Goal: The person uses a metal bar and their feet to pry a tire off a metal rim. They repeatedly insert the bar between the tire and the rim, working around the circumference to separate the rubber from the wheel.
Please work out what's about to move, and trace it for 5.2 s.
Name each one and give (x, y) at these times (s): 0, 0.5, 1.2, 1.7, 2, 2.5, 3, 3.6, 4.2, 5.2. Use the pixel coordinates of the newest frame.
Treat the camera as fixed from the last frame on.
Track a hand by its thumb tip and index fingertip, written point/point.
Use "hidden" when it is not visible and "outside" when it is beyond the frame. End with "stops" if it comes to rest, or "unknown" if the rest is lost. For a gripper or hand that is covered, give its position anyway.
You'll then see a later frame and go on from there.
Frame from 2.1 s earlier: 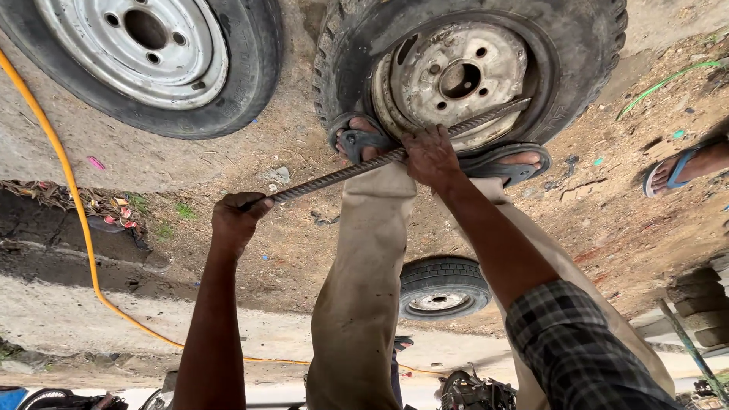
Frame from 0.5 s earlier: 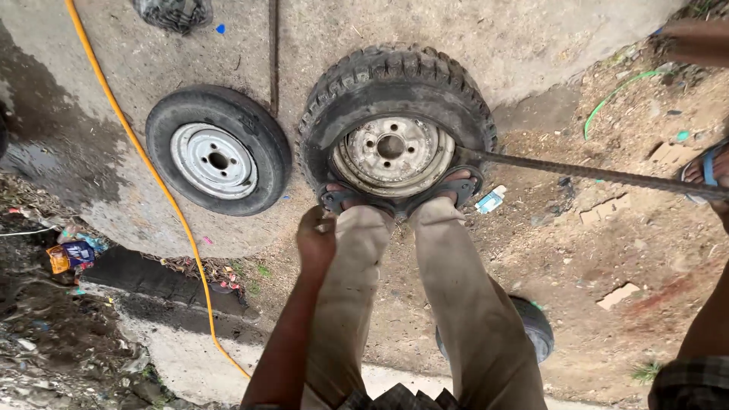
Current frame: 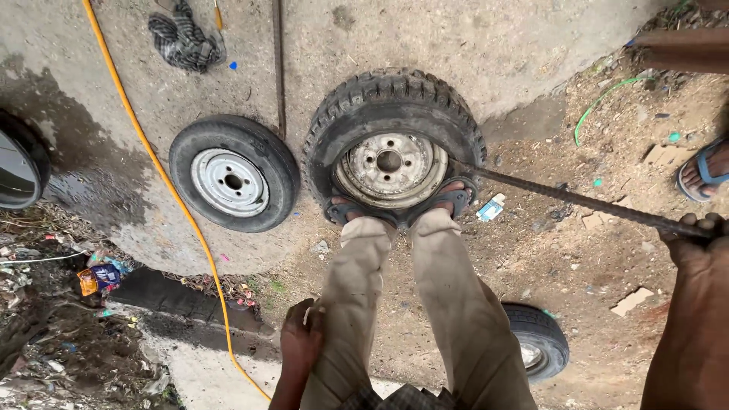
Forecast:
ribbed steel pry bar with flat tip: (581, 199) (572, 126) (501, 367) (500, 329) (485, 305) (495, 283) (492, 292) (473, 301) (456, 277) (417, 270)
left hand: (319, 309)/(308, 300) (323, 334)/(313, 323) (329, 347)/(324, 340) (300, 353)/(302, 348) (296, 347)/(298, 344) (287, 324)/(290, 321) (319, 302)/(321, 297) (411, 268)/(421, 229) (412, 239)/(417, 220) (366, 223)/(370, 204)
right hand: outside/(726, 212) (687, 51)/(662, 72) outside/(588, 395) outside/(557, 390) (525, 389)/(531, 364) (534, 357)/(538, 337) (515, 384)/(524, 357) outside/(526, 386) (524, 368)/(522, 344) (474, 343)/(474, 327)

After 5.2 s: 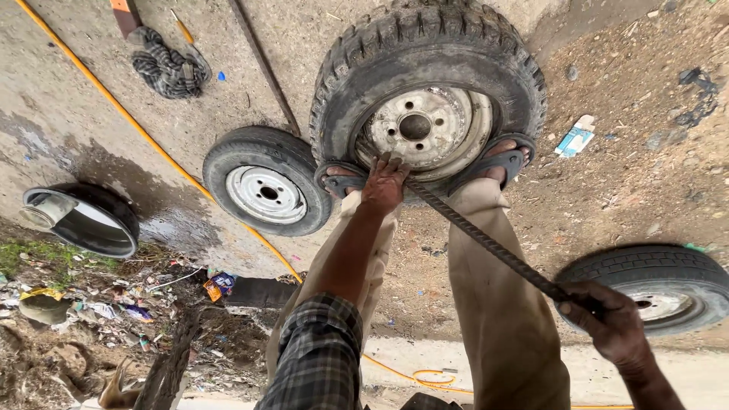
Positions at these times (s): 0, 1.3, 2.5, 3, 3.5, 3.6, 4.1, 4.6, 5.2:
ribbed steel pry bar with flat tip: (473, 231) (203, 170) (184, 124) (414, 282) (455, 317) (454, 318) (436, 331) (456, 325) (469, 280)
left hand: (405, 188)/(406, 165) (137, 162)/(149, 165) (119, 89)/(143, 96) (483, 269)/(475, 258) (556, 388)/(529, 356) (527, 376)/(502, 349) (486, 363)/(479, 342) (508, 353)/(497, 328) (510, 335)/(504, 309)
right hand: (561, 310)/(559, 290) (489, 236)/(494, 224) (511, 310)/(515, 302) outside/(544, 375) outside outside outside outside outside/(507, 400)

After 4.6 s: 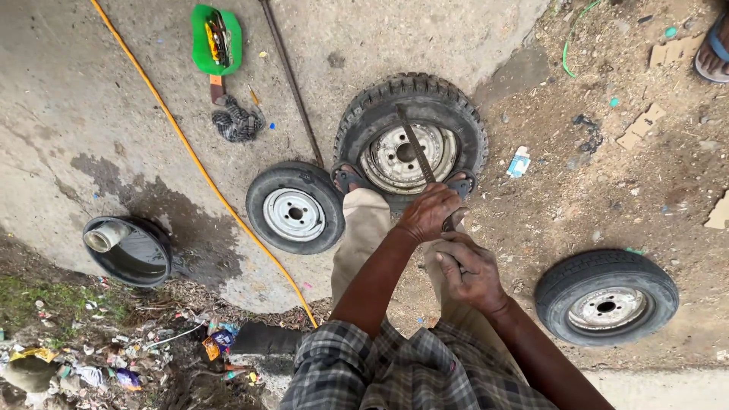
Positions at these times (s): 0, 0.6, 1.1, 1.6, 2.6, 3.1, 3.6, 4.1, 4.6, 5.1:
ribbed steel pry bar with flat tip: (429, 180) (438, 177) (464, 204) (451, 193) (357, 139) (270, 105) (298, 80) (349, 121) (424, 139) (407, 143)
left hand: (466, 214)/(459, 204) (472, 226)/(466, 211) (436, 183)/(435, 175) (426, 178)/(425, 173) (380, 159)/(376, 157) (230, 73)/(235, 82) (247, 24)/(251, 33) (367, 107)/(366, 117) (482, 186)/(474, 171) (335, 149)/(322, 125)
right hand: (438, 256)/(438, 247) (468, 255)/(468, 236) (528, 260)/(526, 248) (516, 229)/(515, 222) (335, 187)/(327, 175) (278, 129)/(284, 110) (547, 251)/(553, 249) (454, 217)/(469, 194) (449, 184)/(450, 179) (420, 158)/(421, 159)

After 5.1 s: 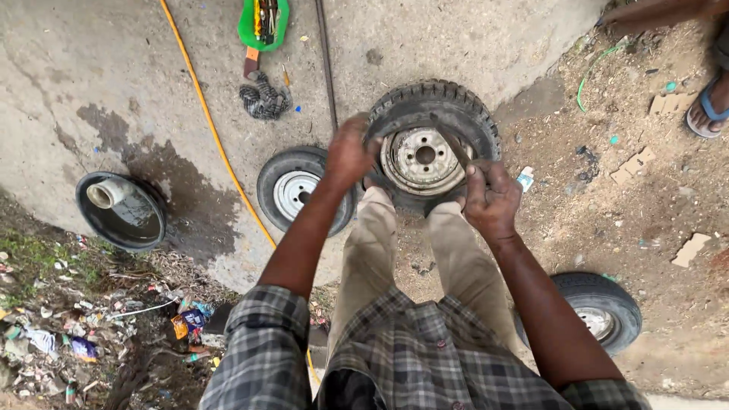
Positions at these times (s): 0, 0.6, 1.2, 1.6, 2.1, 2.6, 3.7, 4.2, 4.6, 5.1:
ribbed steel pry bar with flat tip: (459, 153) (449, 169) (449, 182) (450, 198) (446, 195) (442, 193) (437, 211) (447, 214) (429, 238) (414, 237)
left hand: (377, 149)/(369, 124) (314, 306)/(303, 300) (331, 277)/(327, 272) (326, 296)/(322, 293) (329, 290)/(327, 285) (332, 272)/(331, 269) (361, 316)/(356, 310) (364, 307)/(363, 303) (394, 280)/(407, 278) (417, 285)/(415, 279)
right hand: (470, 168)/(470, 169) (468, 170)/(467, 174) (462, 193)/(461, 191) (453, 208)/(453, 208) (458, 202)/(458, 203) (464, 200)/(464, 202) (446, 215)/(445, 214) (468, 213)/(467, 216) (424, 264)/(426, 263) (547, 366)/(565, 334)

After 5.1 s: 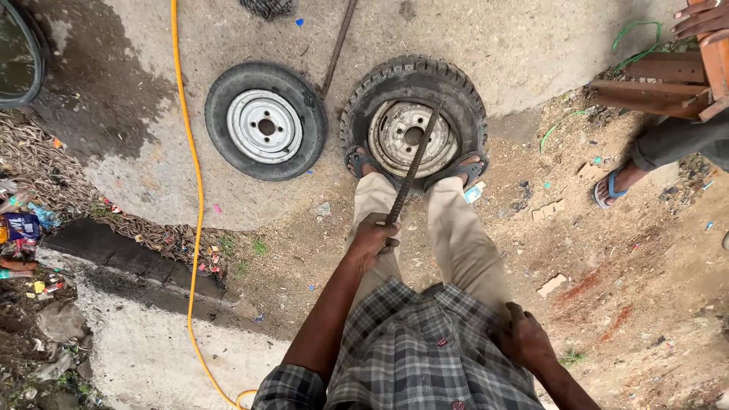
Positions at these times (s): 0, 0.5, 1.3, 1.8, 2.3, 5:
ribbed steel pry bar with flat tip: (410, 177) (382, 167) (375, 189) (376, 181) (393, 186) (533, 71)
left hand: (398, 225)/(393, 220) (350, 224)/(347, 224) (311, 229)/(310, 231) (314, 210)/(313, 213) (350, 232)/(340, 227) (370, 169)/(353, 167)
right hand: (489, 326)/(508, 302) (430, 215)/(424, 188) (385, 191)/(385, 183) (391, 179)/(390, 172) (357, 230)/(349, 218) (606, 34)/(592, 35)

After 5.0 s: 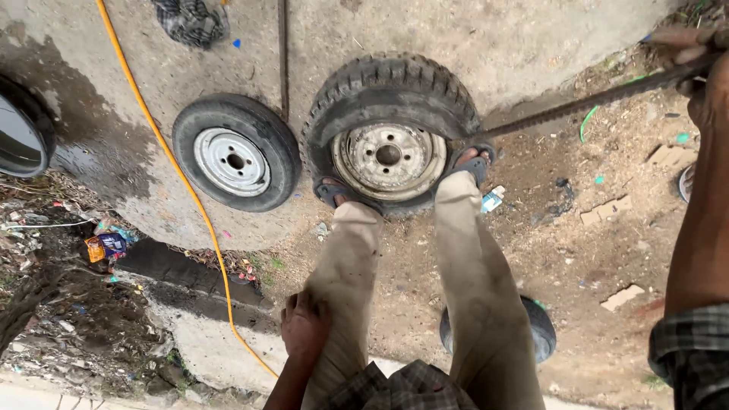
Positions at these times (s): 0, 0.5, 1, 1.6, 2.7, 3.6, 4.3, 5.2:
ribbed steel pry bar with flat tip: (581, 105) (531, 129) (481, 263) (463, 301) (477, 309) (476, 291) (452, 305) (435, 296)
left hand: (328, 292)/(310, 284) (334, 317)/(319, 304) (334, 326)/(320, 313) (331, 334)/(321, 316) (297, 336)/(293, 325) (281, 333)/(280, 320) (328, 338)/(327, 323) (316, 359)/(316, 345)
right hand: (727, 37)/(696, 40) (571, 104)/(563, 96) (516, 294)/(507, 285) (490, 324)/(478, 310) (490, 333)/(481, 319) (485, 315)/(480, 301) (461, 325)/(458, 316) (445, 322)/(444, 316)

